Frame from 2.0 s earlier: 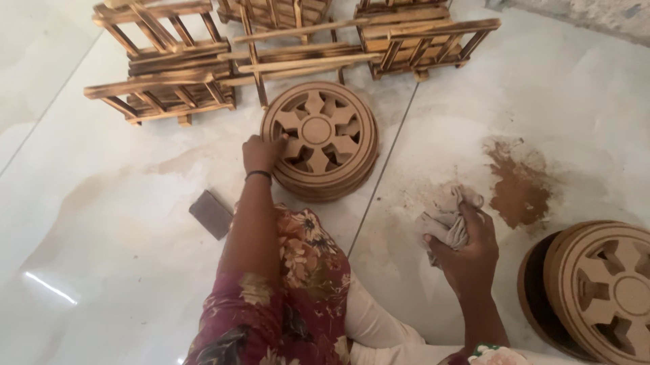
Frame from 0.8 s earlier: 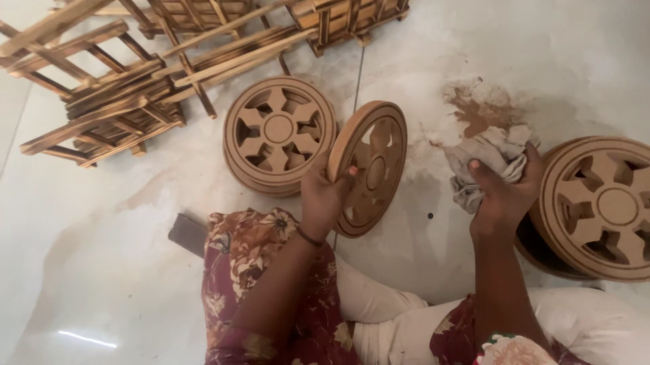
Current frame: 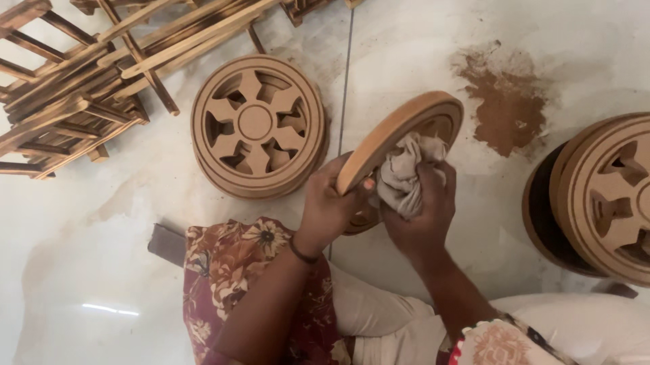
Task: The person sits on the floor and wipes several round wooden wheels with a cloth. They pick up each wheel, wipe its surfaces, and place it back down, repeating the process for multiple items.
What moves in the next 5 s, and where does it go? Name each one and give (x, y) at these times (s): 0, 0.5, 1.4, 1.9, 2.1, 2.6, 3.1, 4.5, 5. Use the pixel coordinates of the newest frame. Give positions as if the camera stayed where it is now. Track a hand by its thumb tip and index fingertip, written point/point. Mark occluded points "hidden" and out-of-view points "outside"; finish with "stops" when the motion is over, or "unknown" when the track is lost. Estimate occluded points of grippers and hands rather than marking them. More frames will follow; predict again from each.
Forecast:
round wooden wheel with cut-out spokes: (398, 152) (387, 158) (393, 159) (393, 164) (397, 165) (387, 163) (383, 161) (384, 169) (386, 169)
crumpled grey-white cloth: (406, 172) (362, 188) (426, 151) (440, 146) (385, 158) (412, 145) (369, 170) (405, 182) (427, 149)
left hand: (367, 181)/(365, 161) (345, 160)/(344, 158) (363, 197)/(371, 167) (365, 198)/(369, 171) (357, 195)/(360, 170) (347, 190)/(352, 165) (338, 151)/(339, 150) stops
right hand: (395, 185)/(431, 153) (356, 207)/(375, 168) (411, 171)/(468, 138) (418, 164)/(466, 135) (383, 180)/(410, 152) (398, 165)/(422, 137) (364, 204)/(377, 163) (388, 205)/(398, 175) (415, 166)/(433, 138)

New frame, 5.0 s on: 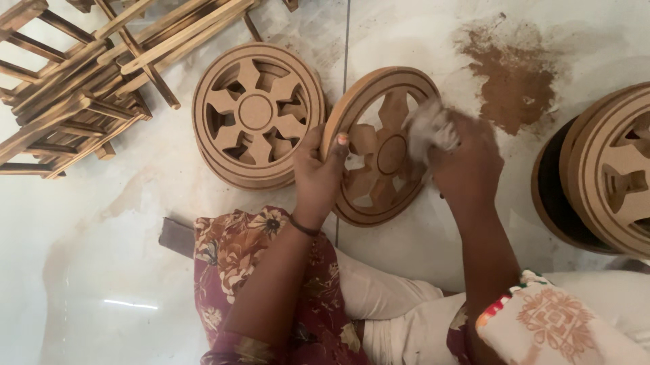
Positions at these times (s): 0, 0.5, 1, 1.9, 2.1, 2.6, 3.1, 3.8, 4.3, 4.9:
round wooden wheel with cut-out spokes: (390, 152) (400, 156) (418, 152) (426, 150) (414, 151) (378, 134) (430, 154) (385, 142) (430, 150) (420, 161)
crumpled grey-white cloth: (432, 130) (465, 110) (505, 107) (407, 144) (498, 104) (449, 109) (405, 152) (432, 111) (404, 145) (429, 140)
left hand: (345, 138)/(345, 132) (362, 150)/(362, 141) (388, 180)/(384, 152) (377, 193)/(373, 181) (367, 184)/(371, 166) (369, 159)/(355, 132) (373, 189)/(380, 167) (347, 157)/(342, 151) (354, 176)/(366, 150) (389, 191)/(372, 161)
right hand: (420, 148)/(438, 118) (447, 120)/(464, 95) (486, 120)/(523, 85) (418, 175)/(444, 146) (504, 101)/(526, 83) (473, 107)/(550, 77) (398, 163)/(417, 129) (416, 149)/(458, 92) (399, 161)/(425, 123) (415, 152)/(452, 114)

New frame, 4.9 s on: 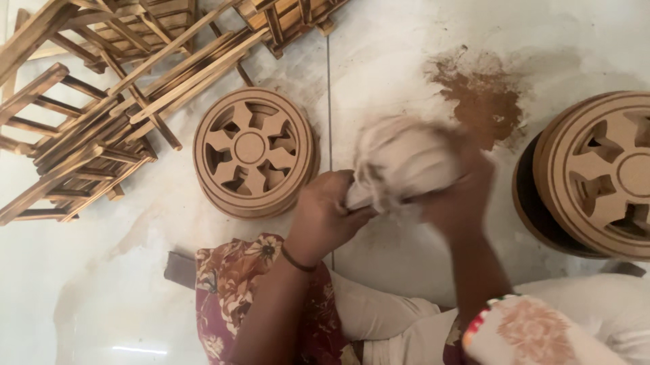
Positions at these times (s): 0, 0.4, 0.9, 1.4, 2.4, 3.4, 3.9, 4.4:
round wooden wheel with cut-out spokes: (401, 182) (401, 173) (380, 160) (387, 174) (397, 162) (400, 178) (366, 181) (372, 173)
crumpled grey-white cloth: (404, 162) (476, 143) (570, 131) (433, 130) (369, 154) (448, 148) (459, 122) (416, 146)
left hand: (376, 212)/(357, 185) (380, 212)/(355, 165) (351, 187)/(334, 159) (360, 196)/(349, 179) (354, 189)/(346, 176) (358, 209)/(363, 184) (340, 188)/(332, 157) (350, 176)/(339, 158)
right hand: (393, 175)/(421, 138) (540, 122)/(545, 108) (636, 144)/(625, 129) (404, 172)/(463, 119) (355, 197)/(351, 168) (452, 157)/(497, 124) (460, 148)/(502, 117) (419, 141)/(453, 103)

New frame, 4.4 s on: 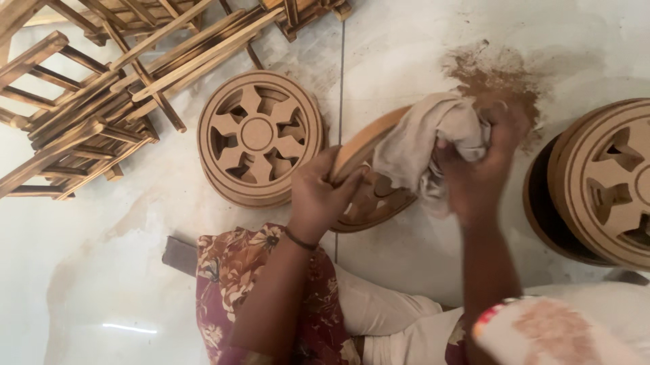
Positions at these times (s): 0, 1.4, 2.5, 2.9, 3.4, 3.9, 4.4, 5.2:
round wooden wheel with cut-out spokes: (384, 167) (386, 160) (405, 163) (374, 159) (375, 156) (381, 152) (381, 174) (389, 159)
crumpled grey-white cloth: (432, 142) (403, 195) (397, 140) (405, 147) (432, 163) (473, 144) (403, 139) (459, 116)
left hand: (361, 169)/(351, 150) (344, 164)/(329, 144) (356, 176)/(344, 152) (335, 150)/(322, 143) (332, 142)/(325, 142) (347, 155)/(331, 142) (359, 184)/(347, 124) (360, 199)/(360, 144)
right hand: (435, 138)/(475, 100) (409, 188)/(417, 143) (363, 170)/(359, 151) (399, 175)/(407, 139) (416, 187)/(422, 156) (476, 143)/(487, 124) (389, 167)/(399, 130) (438, 147)/(458, 106)

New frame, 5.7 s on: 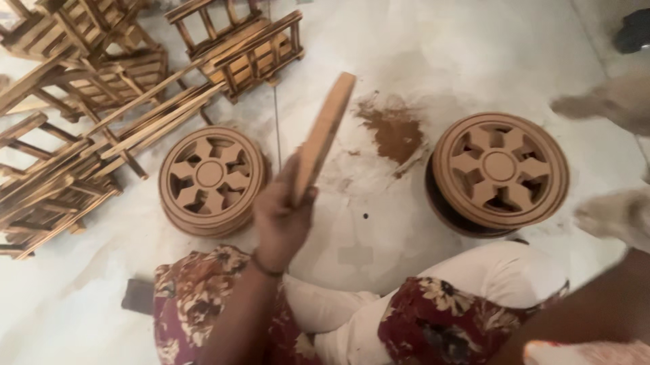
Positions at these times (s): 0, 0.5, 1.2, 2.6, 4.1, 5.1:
round wooden wheel with cut-out spokes: (324, 137) (503, 160) stops
round wooden wheel with cut-out spokes: (209, 173) (209, 173) (209, 173) (216, 168) (252, 171) (316, 180)
crumpled grey-white cloth: (614, 162) (644, 273) (429, 169) (416, 172) (399, 172) (384, 167)
left hand: (316, 183)/(304, 163) (494, 226)/(523, 218) (413, 171)/(385, 121) (211, 197)/(186, 203) (234, 193)/(223, 180) (299, 199)/(287, 179)
right hand: (585, 230)/(644, 218) (634, 260)/outside (440, 162)/(441, 109) (405, 184)/(432, 151) (389, 180)/(429, 142) (377, 175)/(416, 139)

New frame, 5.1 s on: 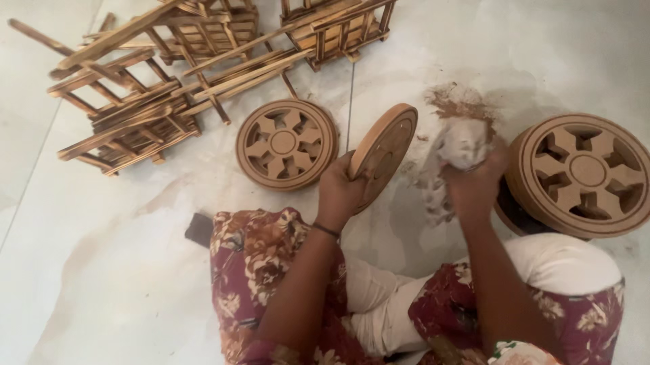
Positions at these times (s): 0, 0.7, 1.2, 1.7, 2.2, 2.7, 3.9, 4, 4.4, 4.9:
round wooden wheel with cut-out spokes: (384, 157) (401, 154) (394, 155) (375, 151) (379, 152) (380, 152) (363, 154) (368, 150) (377, 152) (372, 150)
crumpled grey-white cloth: (455, 157) (424, 157) (425, 159) (397, 157) (402, 148) (380, 175) (358, 196) (363, 178) (362, 200) (384, 184)
left hand: (367, 171)/(358, 150) (376, 194)/(382, 170) (374, 189)/(381, 160) (360, 176)/(354, 154) (364, 179)/(360, 154) (357, 178)/(349, 153) (335, 164)/(330, 144) (342, 167)/(336, 145) (354, 170)/(347, 141) (344, 167)/(328, 133)
right hand: (445, 163)/(496, 134) (401, 173)/(427, 137) (404, 173)/(422, 142) (398, 178)/(410, 139) (398, 175)/(410, 134) (396, 196)/(387, 167) (369, 226)/(359, 191) (371, 219)/(363, 186) (366, 227)/(360, 201) (382, 211)/(385, 188)

